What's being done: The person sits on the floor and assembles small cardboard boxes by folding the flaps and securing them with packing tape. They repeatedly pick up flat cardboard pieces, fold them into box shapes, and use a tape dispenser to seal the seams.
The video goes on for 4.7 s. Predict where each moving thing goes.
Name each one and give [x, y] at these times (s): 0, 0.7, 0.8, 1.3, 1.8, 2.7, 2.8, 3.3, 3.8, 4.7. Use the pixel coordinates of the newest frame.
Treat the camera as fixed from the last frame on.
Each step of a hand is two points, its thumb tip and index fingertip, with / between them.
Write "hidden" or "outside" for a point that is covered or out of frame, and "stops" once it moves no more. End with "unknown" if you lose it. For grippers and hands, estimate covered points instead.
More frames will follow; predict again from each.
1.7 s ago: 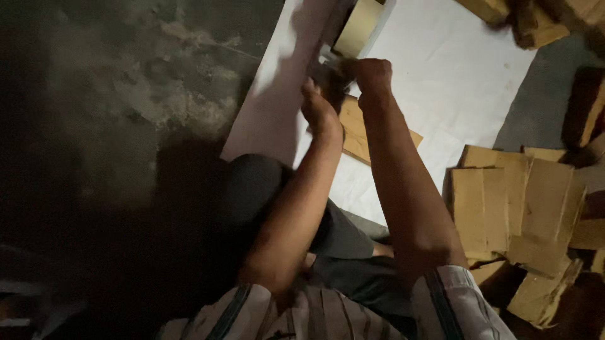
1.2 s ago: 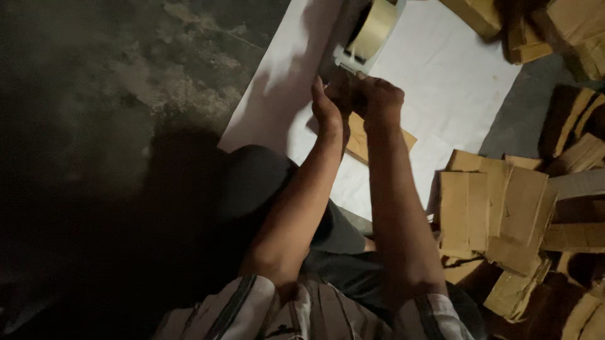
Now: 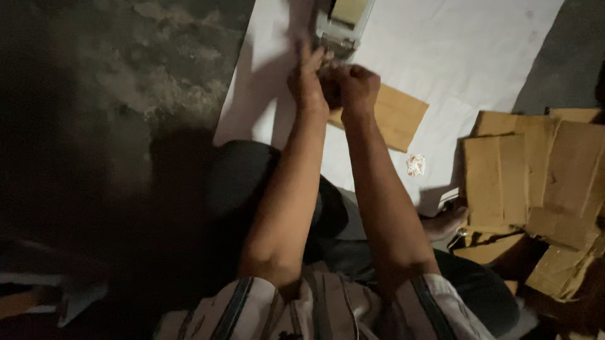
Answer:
small folded cardboard box: [380, 111] [380, 111] [380, 111] [380, 111] [375, 121] [372, 126] [370, 124] [364, 125] stops
strip of clear packing tape: [333, 66] [336, 72] [356, 89] [462, 180] [451, 157] [436, 154] [441, 150] [413, 148] [405, 141] hidden
left hand: [307, 44]/[319, 49] [331, 58]/[325, 65] [355, 76]/[352, 74] [418, 140]/[404, 95] [392, 167]/[435, 118] [388, 175]/[419, 116] [384, 174]/[416, 116] [374, 175]/[410, 117] [372, 174]/[412, 115] [379, 142]/[419, 124]
right hand: [336, 67]/[334, 71] [343, 79]/[340, 87] [362, 91]/[358, 95] [469, 176]/[490, 161] [468, 159]/[485, 144] [445, 155]/[467, 123] [457, 153]/[478, 121] [425, 153]/[444, 115] [408, 145]/[434, 113] [415, 166]/[434, 154]

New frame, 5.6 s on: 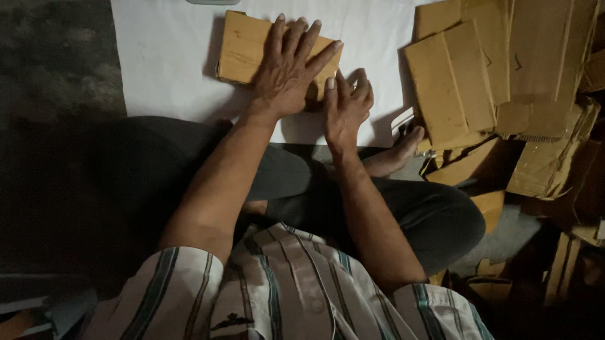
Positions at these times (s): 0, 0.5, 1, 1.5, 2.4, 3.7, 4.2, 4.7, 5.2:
small folded cardboard box: [280, 58] [281, 58] [280, 56] [284, 62] [294, 53] [319, 42] [316, 43] [318, 49] [341, 31]
left hand: [302, 83]/[337, 43] [296, 81]/[338, 44] [298, 83]/[334, 35] [307, 86]/[297, 22] [250, 63]/[234, 47] [245, 39]/[262, 40] [292, 44]/[270, 12] [295, 47]/[281, 11] [315, 32]/outside
right hand: [329, 85]/[339, 74] [339, 79]/[342, 68] [336, 95]/[345, 83] [310, 91]/[333, 62] [299, 89]/[330, 50] [388, 50]/[380, 29] [336, 51]/[361, 18] [331, 46]/[360, 9] [334, 46]/outside

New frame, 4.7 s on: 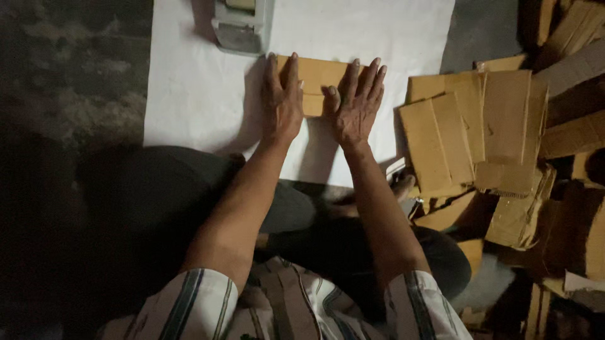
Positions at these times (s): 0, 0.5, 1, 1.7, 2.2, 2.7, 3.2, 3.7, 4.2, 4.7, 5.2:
small folded cardboard box: [323, 88] [347, 75] [352, 76] [339, 109] [341, 90] [346, 80] [347, 69] [350, 70] [344, 65] [345, 62] [354, 66]
left hand: [303, 84]/[295, 54] [323, 74]/[325, 39] [333, 108]/[331, 30] [344, 95]/[333, 69] [339, 68]/[321, 39] [324, 50]/[311, 21] [305, 55]/[290, 34] [320, 46]/[308, 14] [332, 60]/[318, 20] [324, 57]/[327, 21] [328, 54]/[316, 13]
right hand: [335, 86]/[361, 61] [338, 86]/[358, 53] [371, 91]/[401, 52] [374, 99]/[382, 88] [360, 71]/[399, 61] [388, 58]/[411, 48] [396, 77]/[409, 62] [363, 62]/[410, 51] [346, 53]/[408, 55] [337, 74]/[376, 42] [367, 67]/[407, 46]

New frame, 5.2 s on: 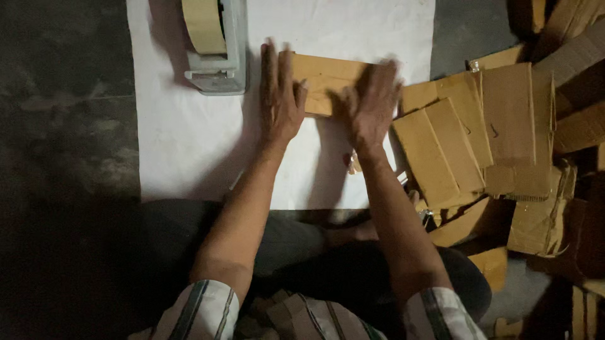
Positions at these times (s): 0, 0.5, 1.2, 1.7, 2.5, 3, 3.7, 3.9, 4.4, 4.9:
small folded cardboard box: [331, 87] [348, 85] outside outside hidden hidden hidden hidden hidden hidden
flat creased cardboard piece: [438, 153] [438, 153] [438, 153] [438, 153] [438, 153] [438, 153] [459, 131] [407, 156] [375, 184] [387, 174]
left hand: [307, 80]/[288, 47] [312, 65]/[288, 25] [357, 164]/[358, 140] [342, 160]/[341, 141] [341, 194]/[338, 172] [345, 184]/[332, 186] [379, 185]/[360, 165] [401, 179]/[385, 147] [371, 181]/[367, 174] [368, 169]/[361, 148]
right hand: [346, 84]/[381, 59] [404, 90]/[400, 86] outside [383, 166]/[374, 156] [363, 165]/[371, 156] [378, 150]/[384, 141] [447, 144]/[448, 139] [386, 194]/[394, 181] [387, 218]/[427, 176] [423, 188]/[416, 185]

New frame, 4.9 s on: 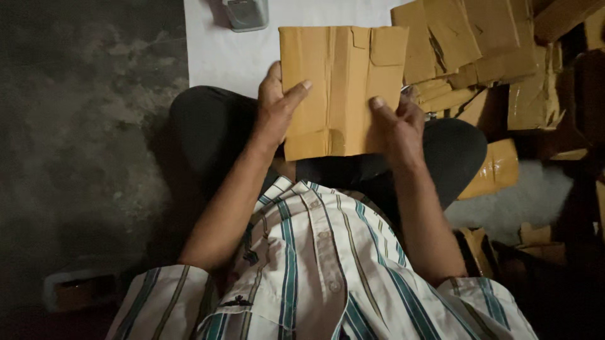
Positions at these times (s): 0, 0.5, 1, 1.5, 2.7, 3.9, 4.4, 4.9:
flat creased cardboard piece: [342, 92] [344, 104] [354, 107] [363, 103] [360, 108] [558, 78] hidden hidden
glossy taped cardboard box with loose flaps: [492, 170] [492, 170] [492, 170] [492, 170] [492, 170] [492, 170] [506, 147] outside
left hand: [309, 82]/[304, 65] [336, 91]/[309, 75] [324, 96]/[299, 58] [303, 100]/[321, 78] [344, 117]/[332, 72] [318, 97]/[317, 97] [306, 107]/[304, 105] [316, 102]/[316, 102]
right hand: [379, 100]/[377, 100] [368, 111]/[367, 100] [374, 116]/[394, 97] [387, 123]/[399, 107] [376, 114]/[372, 95] [538, 108]/[518, 104] [492, 133]/[527, 174] outside

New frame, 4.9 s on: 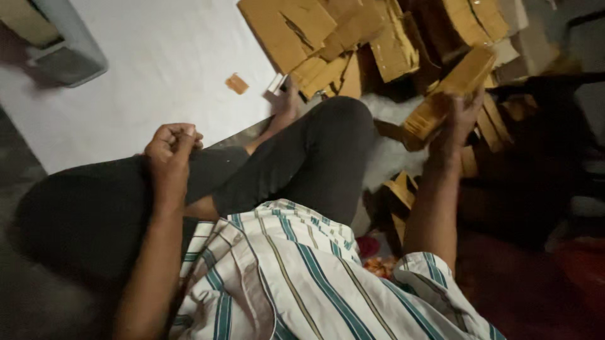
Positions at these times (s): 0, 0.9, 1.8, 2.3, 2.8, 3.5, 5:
glossy taped cardboard box with loose flaps: [446, 96] [171, 91] [139, 97] [160, 82] [147, 87] [156, 92] [168, 103]
left hand: [192, 127]/[193, 127] [154, 80]/[113, 82] [129, 66]/[112, 26] [120, 65]/[105, 57] [132, 83]/[87, 63] [139, 77]/[122, 53] [140, 71]/[149, 66]
right hand: [444, 93]/[478, 103] [254, 111]/[252, 102] [194, 114]/[196, 101] [190, 127]/[195, 96] [162, 129]/[155, 117] [206, 91]/[211, 83] [150, 107]/[139, 73]

